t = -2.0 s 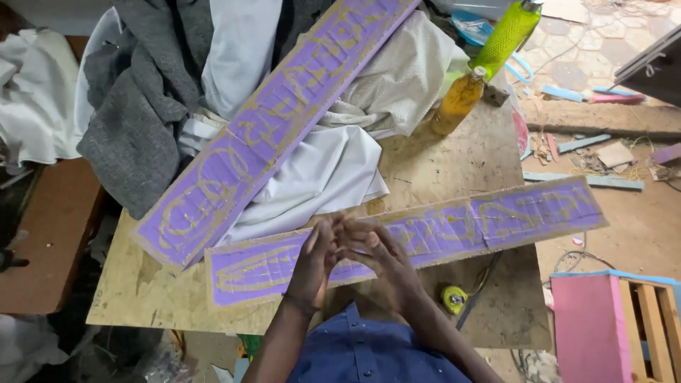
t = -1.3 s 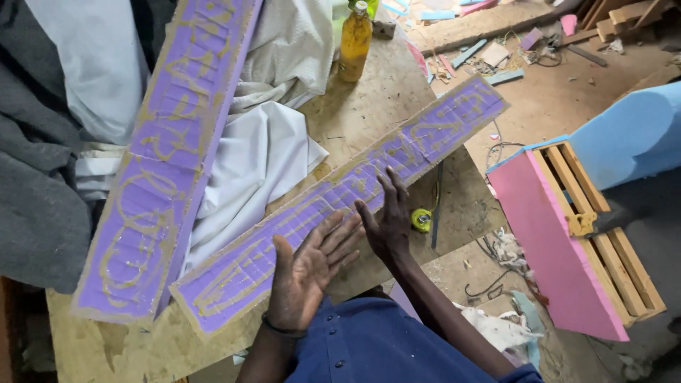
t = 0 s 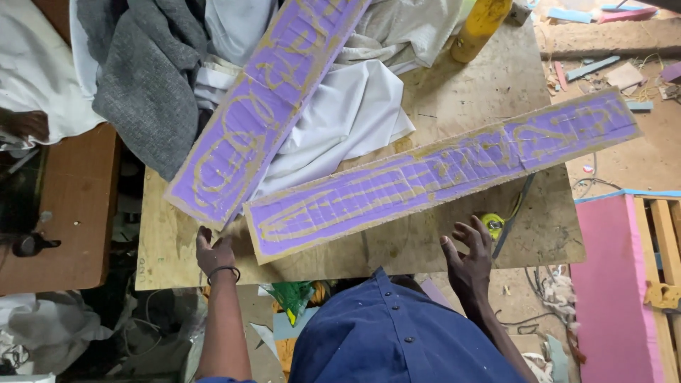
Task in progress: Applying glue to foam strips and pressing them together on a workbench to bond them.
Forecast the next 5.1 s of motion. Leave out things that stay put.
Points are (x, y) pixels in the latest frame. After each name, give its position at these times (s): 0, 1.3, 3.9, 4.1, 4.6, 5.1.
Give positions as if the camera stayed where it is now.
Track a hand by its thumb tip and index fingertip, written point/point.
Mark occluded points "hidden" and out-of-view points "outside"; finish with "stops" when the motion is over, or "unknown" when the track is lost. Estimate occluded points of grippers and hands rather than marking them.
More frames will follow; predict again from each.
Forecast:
purple foam strip with looped glue lines: (285, 80) (294, 64) (493, 243) (491, 241) (471, 192) (465, 168)
left hand: (228, 237)/(198, 227) (250, 220)/(193, 209) (194, 217)/(189, 212) (215, 239)/(208, 235) (218, 272)/(210, 282) (258, 252)/(232, 258)
right hand: (445, 237)/(458, 225) (444, 235)/(458, 220) outside outside (596, 188)/(598, 203) (463, 218)/(456, 142)

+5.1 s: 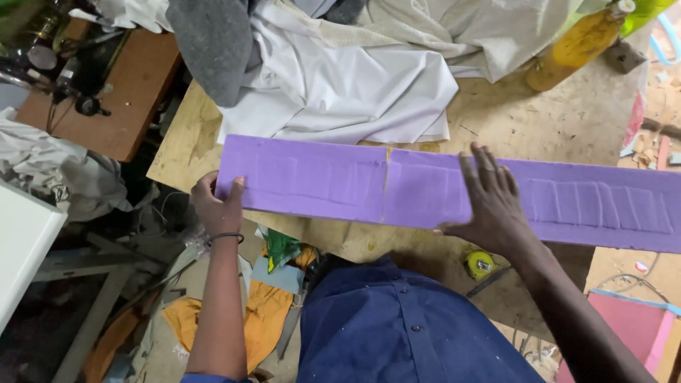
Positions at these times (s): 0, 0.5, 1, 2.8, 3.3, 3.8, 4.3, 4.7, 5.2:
purple foam strip with looped glue lines: (479, 194) (467, 195) (461, 190) hidden (459, 186) (471, 170) (497, 102) (467, 197) (466, 181)
purple foam strip with ladder-pattern glue lines: hidden hidden hidden (452, 188) (373, 216) (390, 214) (456, 191) (460, 192) (465, 194)
left hand: (242, 181)/(218, 176) (385, 158)/(380, 152) (353, 151)/(353, 134) (282, 204)/(266, 197) (282, 199)/(271, 202) (276, 205)/(278, 203) (278, 209)/(273, 199) (271, 201)/(263, 213) (279, 206)/(265, 213)
right hand: (439, 233)/(464, 154) (401, 159)/(401, 153) (398, 188)/(410, 143) (520, 171)/(517, 94) (425, 214)/(423, 155) (468, 205)/(460, 145) (563, 204)/(577, 145) (441, 227)/(432, 174) (467, 217)/(462, 159)

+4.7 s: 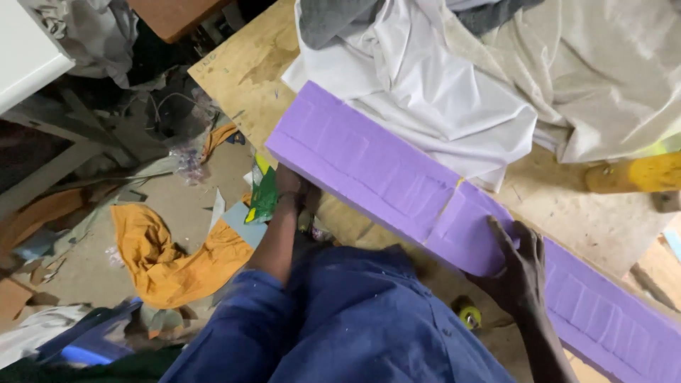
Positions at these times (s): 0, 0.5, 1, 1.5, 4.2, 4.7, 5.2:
purple foam strip with looped glue lines: (516, 261) (526, 247) (597, 200) (509, 262) hidden hidden hidden
purple foam strip with ladder-pattern glue lines: (508, 252) (506, 253) (504, 255) hidden (466, 237) (456, 233) (456, 233)
left hand: (310, 162)/(296, 170) (314, 171)/(300, 171) (317, 172)/(311, 162) (324, 183)/(313, 175) (293, 142)/(280, 138) (299, 157)/(291, 164) (342, 211)/(308, 199)
right hand: (470, 273)/(497, 224) (508, 279)/(533, 226) (547, 282)/(646, 242) (445, 287)/(492, 207) unknown

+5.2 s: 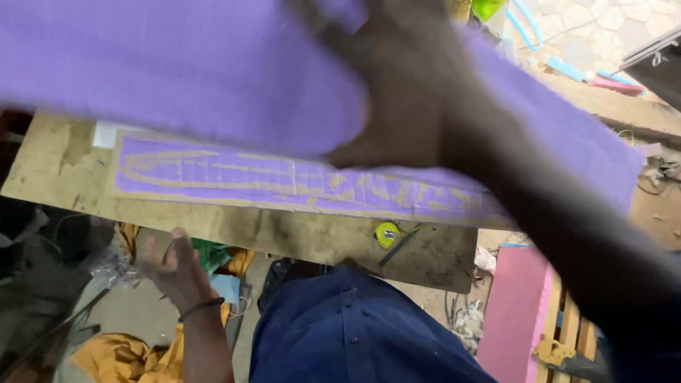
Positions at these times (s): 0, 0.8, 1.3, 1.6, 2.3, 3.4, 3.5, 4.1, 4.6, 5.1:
purple foam strip with looped glue lines: hidden (358, 189) (414, 177) (429, 172) (446, 187) (428, 180) (427, 177) (534, 116) (424, 165) (490, 143)
purple foam strip with ladder-pattern glue lines: (319, 183) (319, 183) (481, 223) (475, 223) hidden hidden hidden (327, 199) (405, 210) (351, 205)
left hand: (174, 235)/(151, 243) (374, 225)/(342, 146) (496, 232)/(514, 153) (508, 227)/(526, 147) (502, 226)/(535, 160) (492, 215)/(528, 153) (488, 213)/(520, 149) (539, 130)/(577, 32) (485, 201)/(509, 138) (506, 149)/(532, 79)

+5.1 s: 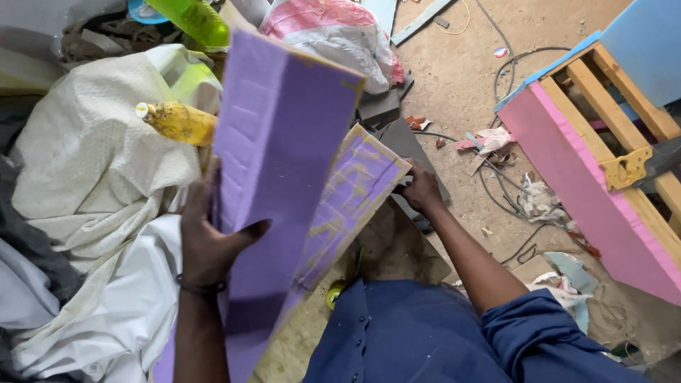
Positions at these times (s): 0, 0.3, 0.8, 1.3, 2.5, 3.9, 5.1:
purple foam strip with looped glue lines: (245, 255) (222, 271) (252, 286) (173, 279) (181, 282) (243, 289) (212, 285)
purple foam strip with ladder-pattern glue lines: (303, 277) (293, 281) (282, 288) (271, 294) (286, 292) hidden (339, 230)
left hand: (271, 228)/(217, 161) (292, 222)/(211, 153) (341, 220)/(304, 163) (220, 240)/(108, 164) (244, 235)/(150, 162) (345, 219)/(293, 164) (315, 209)/(252, 159)
right hand: (391, 187)/(399, 169) (388, 186)/(396, 166) (389, 185)/(400, 159) (390, 185)/(398, 165) (390, 183)/(400, 169) (387, 174)/(399, 162) (383, 176)/(388, 157)

